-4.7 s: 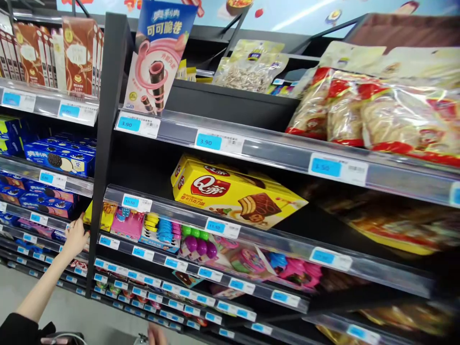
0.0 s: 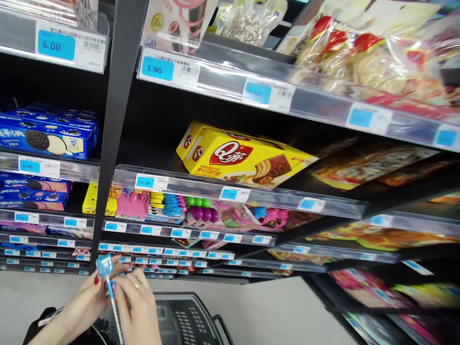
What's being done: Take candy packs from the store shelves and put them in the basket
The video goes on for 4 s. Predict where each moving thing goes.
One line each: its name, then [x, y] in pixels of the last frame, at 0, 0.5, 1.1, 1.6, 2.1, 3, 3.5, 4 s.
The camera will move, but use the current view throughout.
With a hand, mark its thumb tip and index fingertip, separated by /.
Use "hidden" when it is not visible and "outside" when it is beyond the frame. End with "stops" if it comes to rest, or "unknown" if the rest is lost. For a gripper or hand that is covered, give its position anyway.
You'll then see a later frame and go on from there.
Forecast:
blue dice lollipop: [105, 267] [83, 261] [85, 269] [99, 263] [105, 275] [106, 277] [104, 267] [100, 265]
blue dice lollipop: hidden hidden hidden [140, 245] [142, 257] [137, 258] [118, 273] [108, 273]
left hand: [102, 274]/[117, 264] [93, 263]/[94, 257] [95, 270]/[94, 261] [105, 276]/[107, 273] [125, 310]/[121, 312] [126, 317]/[118, 318] [115, 278]/[117, 273] [103, 290]/[103, 278]
right hand: [117, 284]/[107, 291] [135, 195]/[134, 194] [133, 185]/[137, 182] [138, 253]/[137, 237] [143, 266]/[139, 245] [141, 268]/[134, 246] [117, 282]/[115, 261] [119, 256]/[115, 247]

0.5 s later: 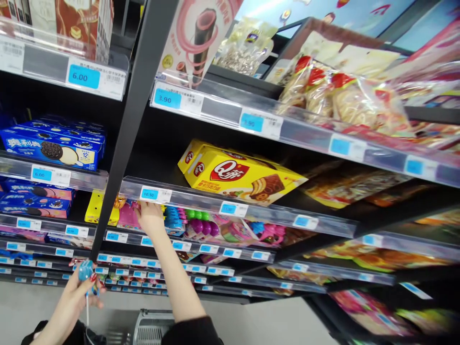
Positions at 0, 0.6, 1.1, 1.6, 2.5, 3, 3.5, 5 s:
blue dice lollipop: [86, 271] [87, 280] [103, 275] [111, 287] [111, 289] [108, 279] [103, 277] hidden
blue dice lollipop: hidden hidden [145, 257] [148, 269] [142, 271] [123, 286] [112, 286] hidden
left hand: [96, 274]/[97, 268] [98, 282]/[96, 272] [110, 288]/[111, 285] [131, 324]/[126, 327] [132, 332]/[123, 333] [119, 291]/[121, 286] [106, 303]/[106, 290] unknown
right hand: [139, 206]/[137, 204] [137, 196]/[141, 193] [145, 265]/[142, 249] [150, 279]/[145, 258] [148, 281]/[139, 258] [123, 295]/[121, 273] [123, 268]/[119, 258] [122, 253]/[131, 264]

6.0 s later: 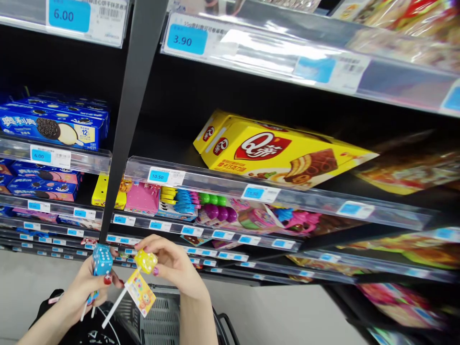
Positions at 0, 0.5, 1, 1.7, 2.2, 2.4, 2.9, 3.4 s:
blue dice lollipop: [98, 253] [106, 256] [108, 259] [89, 259] [88, 255] [85, 249] [110, 247] [108, 244]
blue dice lollipop: [103, 262] [112, 266] [110, 269] [77, 272] [75, 269] [74, 263] [102, 251] [99, 251]
yellow dice lollipop: [146, 262] [131, 269] [123, 281] [99, 271] [98, 264] [95, 254] [120, 247] [116, 246]
red dice lollipop: hidden hidden hidden hidden hidden [158, 202] [138, 246] [144, 263]
left hand: [116, 271]/[113, 256] [121, 276]/[120, 262] [117, 294]/[120, 274] [91, 302]/[106, 292] [89, 311]/[108, 288] [93, 298]/[104, 265] [118, 262]/[126, 279] [120, 268]/[114, 268]
right hand: [152, 268]/[147, 253] [127, 277]/[122, 257] [118, 296]/[119, 272] [153, 183]/[155, 173] [161, 175]/[160, 173] [156, 195]/[150, 194] [145, 251]/[136, 235] [150, 272]/[143, 258]

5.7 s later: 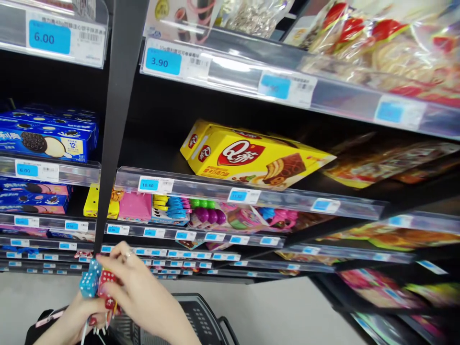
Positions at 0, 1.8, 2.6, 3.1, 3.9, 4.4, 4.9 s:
blue dice lollipop: [96, 267] hidden [68, 260] [74, 276] [100, 273] [91, 272] [83, 271]
blue dice lollipop: [89, 284] hidden [63, 281] [64, 308] [93, 292] [84, 289] [74, 287]
yellow dice lollipop: hidden hidden [85, 251] [93, 273] [115, 273] [108, 270] [100, 267]
red dice lollipop: [107, 284] hidden [81, 273] [84, 306] [110, 294] [99, 287] [89, 280]
yellow dice lollipop: hidden [128, 269] [135, 267] [147, 297] [128, 304] [111, 289] [103, 285]
right hand: [109, 274]/[99, 259] [135, 276]/[139, 273] [144, 271]/[150, 270] [164, 290]/[170, 302] [130, 320]/[115, 293] [109, 298]/[109, 287] [107, 267]/[102, 261]

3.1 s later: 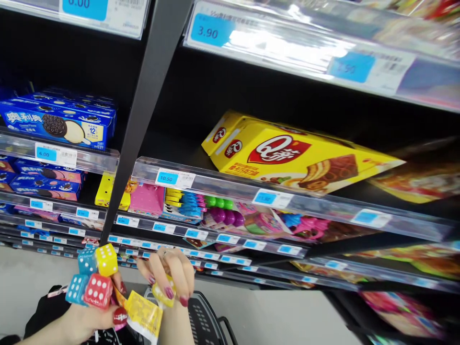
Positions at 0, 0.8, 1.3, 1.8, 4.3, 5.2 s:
blue dice lollipop: [88, 261] [111, 261] [103, 258] [95, 256] [70, 248] [91, 254]
blue dice lollipop: [78, 289] [104, 277] [95, 274] [86, 271] [68, 266] [94, 271]
yellow dice lollipop: [106, 260] [126, 262] [119, 258] [112, 255] [85, 232] [104, 241]
red dice lollipop: [98, 290] [120, 281] [110, 273] [101, 266] [84, 248] [108, 257]
yellow dice lollipop: [163, 290] [141, 294] [122, 277] [115, 272] [103, 243] [120, 250]
right hand: [185, 287]/[186, 298] [143, 310]/[128, 281] [121, 286]/[121, 275] [120, 256]/[115, 249] [150, 265]/[139, 252] [128, 259]/[129, 252]

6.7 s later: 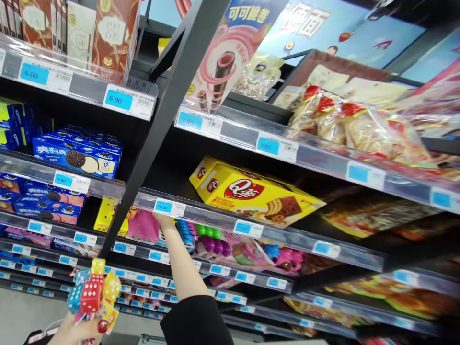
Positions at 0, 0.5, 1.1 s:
blue dice lollipop: hidden [177, 267] [153, 288]

